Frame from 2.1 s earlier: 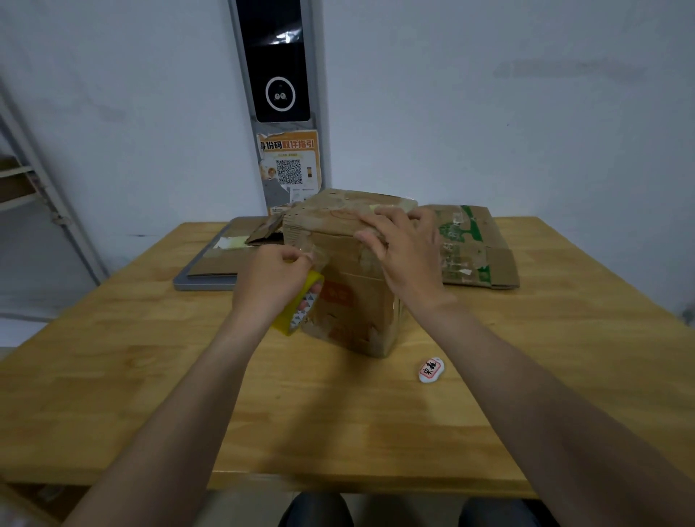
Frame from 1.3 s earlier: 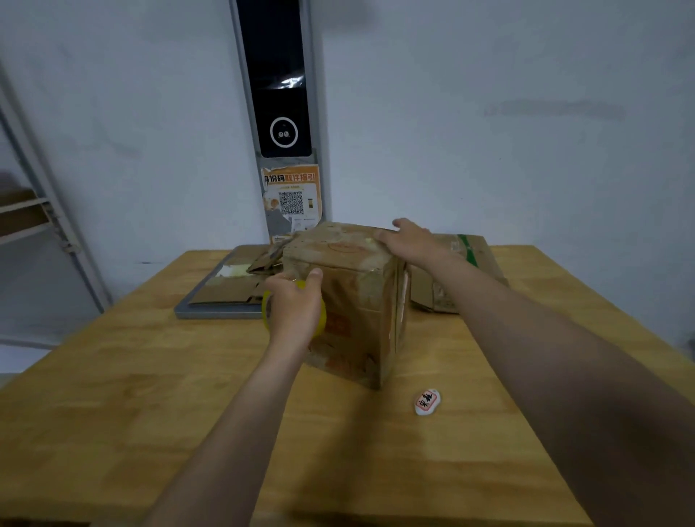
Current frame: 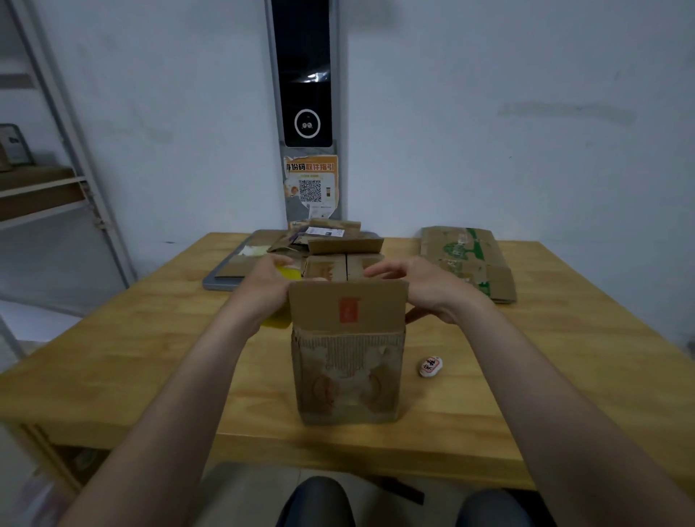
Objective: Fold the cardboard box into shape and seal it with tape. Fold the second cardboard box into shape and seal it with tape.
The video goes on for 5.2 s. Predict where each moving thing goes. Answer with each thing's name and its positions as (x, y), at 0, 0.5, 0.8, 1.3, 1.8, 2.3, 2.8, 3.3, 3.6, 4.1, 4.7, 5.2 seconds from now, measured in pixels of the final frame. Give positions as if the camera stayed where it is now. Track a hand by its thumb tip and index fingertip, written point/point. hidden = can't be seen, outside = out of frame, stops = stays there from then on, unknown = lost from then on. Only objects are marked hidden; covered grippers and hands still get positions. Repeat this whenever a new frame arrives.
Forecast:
brown cardboard box with red print: (349, 337) (351, 343) (356, 338) (357, 335) (351, 342) (356, 328) (357, 324) (537, 242) (593, 272) (548, 237) (535, 227) (535, 227)
cardboard box with green tree print: (467, 261) (467, 261) (467, 261) (467, 261) (467, 261) (467, 261) (467, 261) (467, 261) (467, 261) (467, 261) (467, 261) (485, 242)
yellow tape roll: (282, 296) (263, 293) (271, 286) (287, 316) (256, 325) (281, 305) (265, 305) (440, 222) (509, 250) (498, 221) (466, 224) (415, 261)
left hand: (332, 273)/(296, 261) (351, 336)/(303, 265) (359, 307)/(308, 281) (341, 281)/(324, 290) (258, 304)/(247, 283) (283, 250)/(284, 259) (326, 304)/(303, 281) (502, 228)/(486, 217) (570, 258)/(545, 247) (540, 221)/(515, 208) (478, 237)/(485, 220) (425, 272)/(435, 252)
right hand: (370, 292)/(362, 274) (345, 329)/(361, 262) (391, 278)/(385, 242) (403, 291)/(401, 242) (422, 306)/(392, 297) (400, 287)/(407, 259) (390, 290)/(398, 272) (576, 232)/(611, 187) (633, 260)/(654, 222) (576, 223)/(595, 204) (542, 252)/(551, 238) (500, 277)/(503, 279)

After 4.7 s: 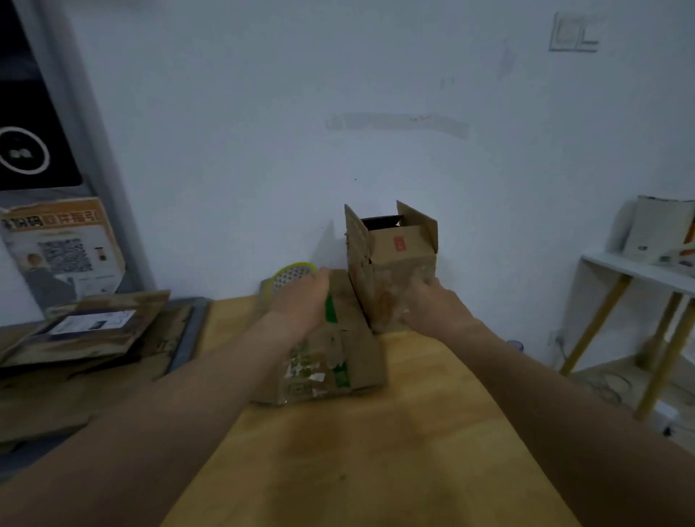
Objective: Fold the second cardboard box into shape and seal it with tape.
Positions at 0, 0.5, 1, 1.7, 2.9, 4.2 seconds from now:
cardboard box with green tree print: (324, 342) (297, 340) (274, 335) (49, 474) hidden hidden
yellow tape roll: (294, 285) (223, 359) (226, 365) outside hidden outside
left hand: (314, 301)/(322, 273) (241, 375)/(257, 336) (236, 379)/(231, 341) (18, 400)/outside outside outside
right hand: (399, 310)/(408, 285) (351, 360)/(359, 358) (335, 333)/(337, 325) (245, 356)/(263, 380) outside outside

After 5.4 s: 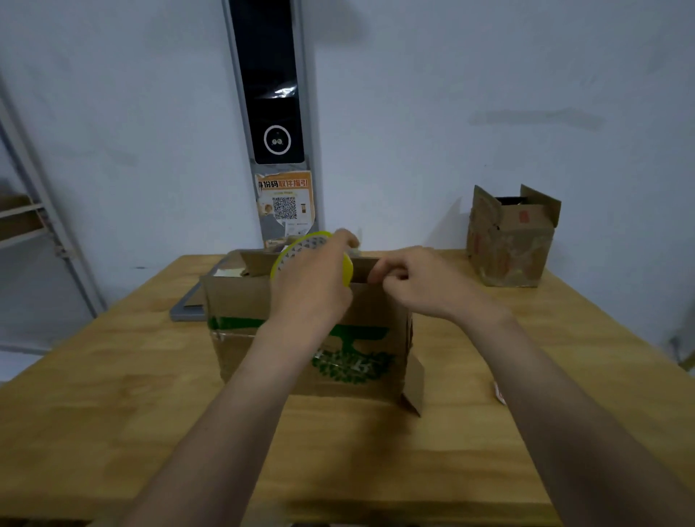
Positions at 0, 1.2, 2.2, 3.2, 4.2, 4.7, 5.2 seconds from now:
cardboard box with green tree print: (326, 337) (315, 362) (371, 372) (370, 374) (375, 370) (378, 369) (381, 369)
yellow tape roll: (309, 265) (299, 309) (353, 300) (359, 308) (370, 309) (373, 307) (386, 308)
left hand: (340, 283)/(354, 236) (341, 329)/(333, 303) (344, 285)/(346, 260) (334, 289)/(336, 306) (324, 306)/(304, 302) (330, 294)/(315, 294) (320, 301)/(304, 299)
right hand: (387, 279)/(369, 284) (392, 313)/(375, 304) (413, 373)/(399, 327) (369, 312)/(371, 298) (379, 302)/(380, 314) (387, 306)/(397, 321) (403, 297)/(393, 299)

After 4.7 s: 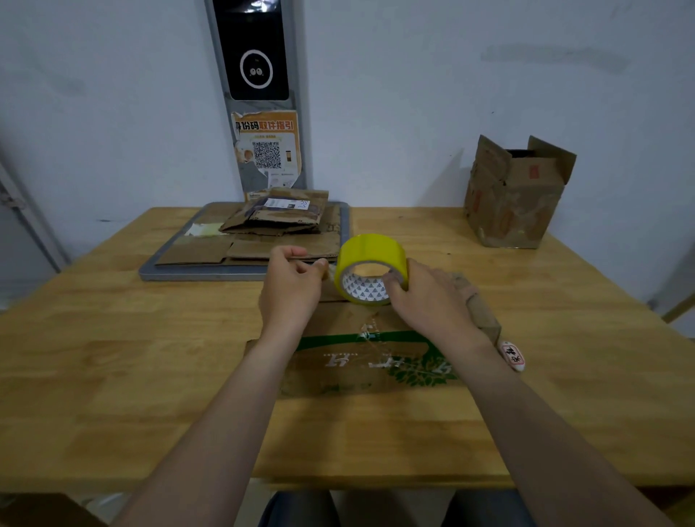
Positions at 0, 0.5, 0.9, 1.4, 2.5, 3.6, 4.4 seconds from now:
yellow tape roll: (371, 269) (386, 271) (388, 270) (383, 271) (366, 274) (364, 277) (359, 274)
left hand: (322, 254)/(305, 254) (311, 262)/(292, 260) (290, 260)/(275, 265) (247, 273)/(231, 279) (259, 329)/(257, 338) (318, 318)/(290, 281) (328, 314)/(311, 282)
right hand: (389, 269)/(399, 286) (406, 259)/(394, 260) (409, 264)/(399, 243) (403, 261)/(398, 246) (386, 267)/(390, 258) (383, 275)/(385, 260) (372, 277)/(377, 266)

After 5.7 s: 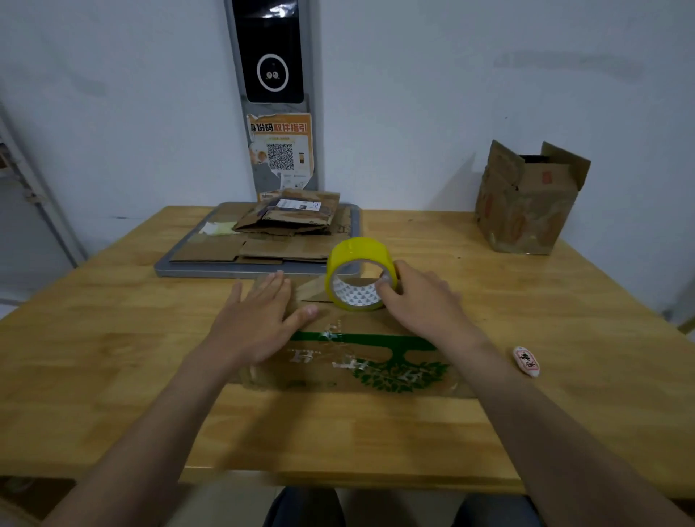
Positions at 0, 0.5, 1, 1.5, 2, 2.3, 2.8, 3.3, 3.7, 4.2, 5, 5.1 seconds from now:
cardboard box with green tree print: (353, 337) (327, 335) (335, 336) (334, 338) (333, 333) (320, 334) (306, 334) (303, 333) (303, 332) (302, 341) (380, 319) (408, 323)
yellow tape roll: (362, 274) (319, 273) (385, 278) (372, 277) (435, 276) (415, 275) (401, 278) (460, 303) (451, 328) (467, 480) stops
left hand: (313, 308)/(288, 275) (328, 313)/(313, 274) (330, 316)/(296, 275) (377, 318)/(348, 275) (377, 321)/(338, 275) (380, 317)/(331, 276) (395, 323)/(349, 275) (395, 324)/(347, 275) (406, 326)/(380, 279) (426, 362)/(411, 293) (391, 388)/(396, 337) (380, 373)/(401, 331)
right hand: (378, 278)/(392, 290) (342, 276)/(346, 276) (401, 274)/(404, 264) (385, 273)/(393, 270) (444, 269)/(444, 268) (426, 276)/(425, 272) (416, 269)/(415, 261) (473, 298)/(459, 281) (464, 330)/(452, 305) (445, 297)/(428, 271) (432, 349)/(419, 320) (433, 357)/(425, 327)

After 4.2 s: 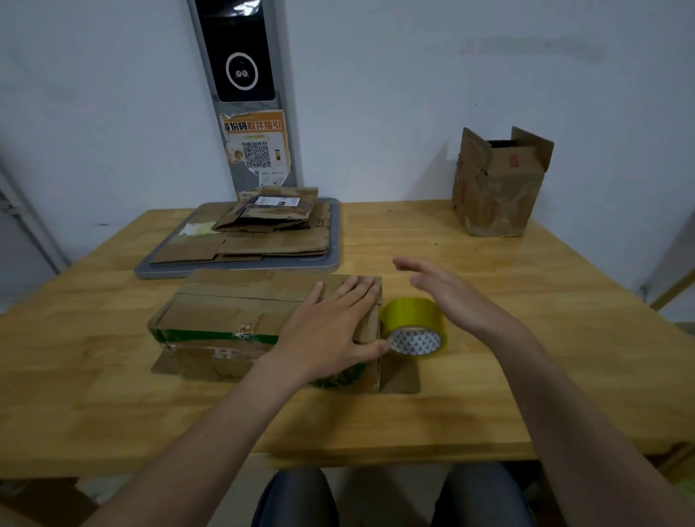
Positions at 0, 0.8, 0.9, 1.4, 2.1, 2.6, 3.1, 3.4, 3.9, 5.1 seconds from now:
cardboard box with green tree print: (271, 328) (344, 305) (371, 307) (391, 281) (388, 276) stops
yellow tape roll: (413, 326) (413, 326) (413, 326) (413, 326) (355, 353) (355, 361) (358, 349) (350, 365) stops
small white oval cutter: (494, 335) (494, 335) (494, 335) (494, 335) (494, 335) (494, 335) (494, 335) (494, 335) (494, 335) (437, 284)
left hand: (389, 340)/(376, 278) (356, 366)/(360, 319) (348, 354)/(365, 313) (338, 281)/(341, 278) (375, 312)/(369, 325) (376, 322)/(375, 341) (376, 312)/(379, 326) (371, 328)/(377, 350) (370, 322)/(378, 334) (374, 329)/(377, 336)
right hand: (407, 278)/(391, 256) (394, 328)/(383, 302) (395, 335)/(388, 307) (389, 294)/(388, 279) (357, 291)/(356, 267) (366, 302)/(361, 265) (369, 305)/(365, 265) (365, 304)/(365, 268) (385, 282)/(386, 254) (435, 289)/(422, 277)

